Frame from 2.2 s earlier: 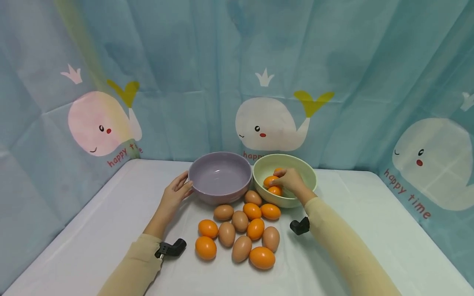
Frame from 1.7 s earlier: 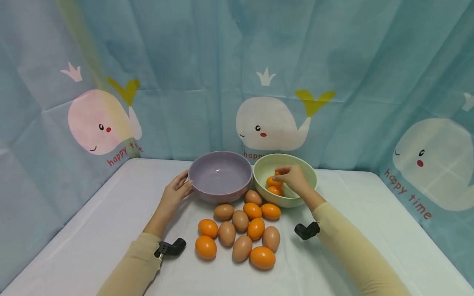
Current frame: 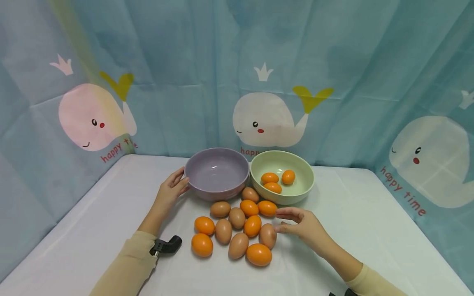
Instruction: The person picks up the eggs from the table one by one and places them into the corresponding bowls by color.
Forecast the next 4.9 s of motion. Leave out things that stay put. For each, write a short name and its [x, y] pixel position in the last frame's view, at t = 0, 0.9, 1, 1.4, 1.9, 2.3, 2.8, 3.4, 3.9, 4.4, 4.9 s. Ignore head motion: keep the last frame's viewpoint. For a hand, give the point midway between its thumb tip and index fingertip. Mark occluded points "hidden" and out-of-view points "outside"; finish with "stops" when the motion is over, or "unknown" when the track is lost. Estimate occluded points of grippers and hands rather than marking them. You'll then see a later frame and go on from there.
brown egg: [268, 236] [268, 236] [268, 236] [268, 235] [266, 221] [257, 202] [241, 186] [221, 173] [216, 170] [213, 174] [213, 180]
right hand: [270, 220] [263, 232] [262, 233] [262, 234] [261, 217] [251, 198] [234, 183] [215, 170] [210, 167] [207, 173] [205, 179]

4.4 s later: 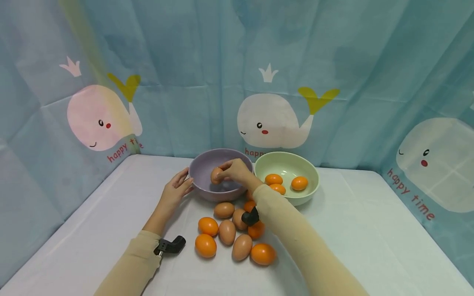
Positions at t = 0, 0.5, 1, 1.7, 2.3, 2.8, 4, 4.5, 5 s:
right hand: [211, 174] [209, 180] [210, 184] [220, 177] [245, 196] [257, 216] [263, 252] [261, 255] [261, 255]

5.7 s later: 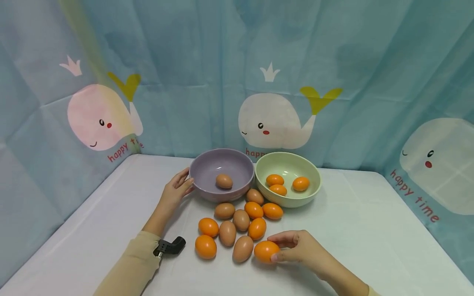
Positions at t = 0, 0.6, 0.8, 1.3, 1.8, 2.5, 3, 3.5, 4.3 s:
orange egg: [267, 252] [269, 246] [269, 246] [277, 226] [282, 192] [287, 168] [284, 164] [282, 163] [279, 168]
right hand: [265, 252] [266, 246] [267, 245] [274, 223] [280, 192] [285, 166] [282, 163] [279, 162] [277, 168]

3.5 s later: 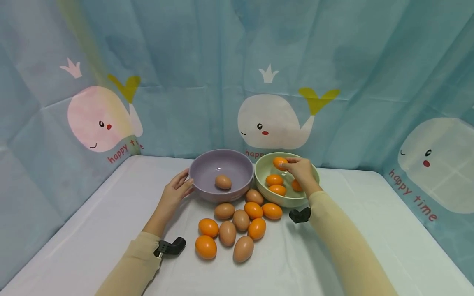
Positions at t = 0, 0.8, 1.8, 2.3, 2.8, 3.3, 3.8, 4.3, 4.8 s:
orange egg: [281, 163] [279, 169] [278, 172] stops
right hand: [279, 162] [276, 168] [276, 169] [279, 164] [278, 176] [274, 196] [266, 214] [261, 224] [257, 227]

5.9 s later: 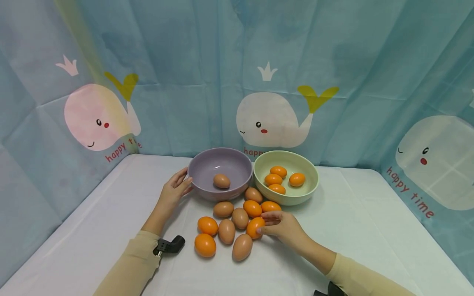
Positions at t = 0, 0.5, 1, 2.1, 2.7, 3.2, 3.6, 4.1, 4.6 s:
orange egg: [256, 228] [255, 228] [255, 229] [263, 204] [268, 179] [270, 169] [269, 167] [267, 167] [265, 172]
right hand: [254, 226] [254, 227] [253, 227] [262, 199] [267, 176] [268, 166] [267, 164] [264, 164] [263, 169]

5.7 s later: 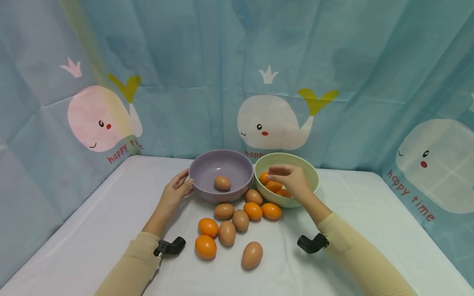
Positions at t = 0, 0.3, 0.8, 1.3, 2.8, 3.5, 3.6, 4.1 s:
brown egg: [252, 255] [252, 255] [252, 255] [252, 255] [252, 256] [246, 233] [245, 225] [232, 185]
right hand: [264, 173] [261, 184] [257, 208] [257, 226] [248, 254] [242, 231] [241, 222] [229, 181]

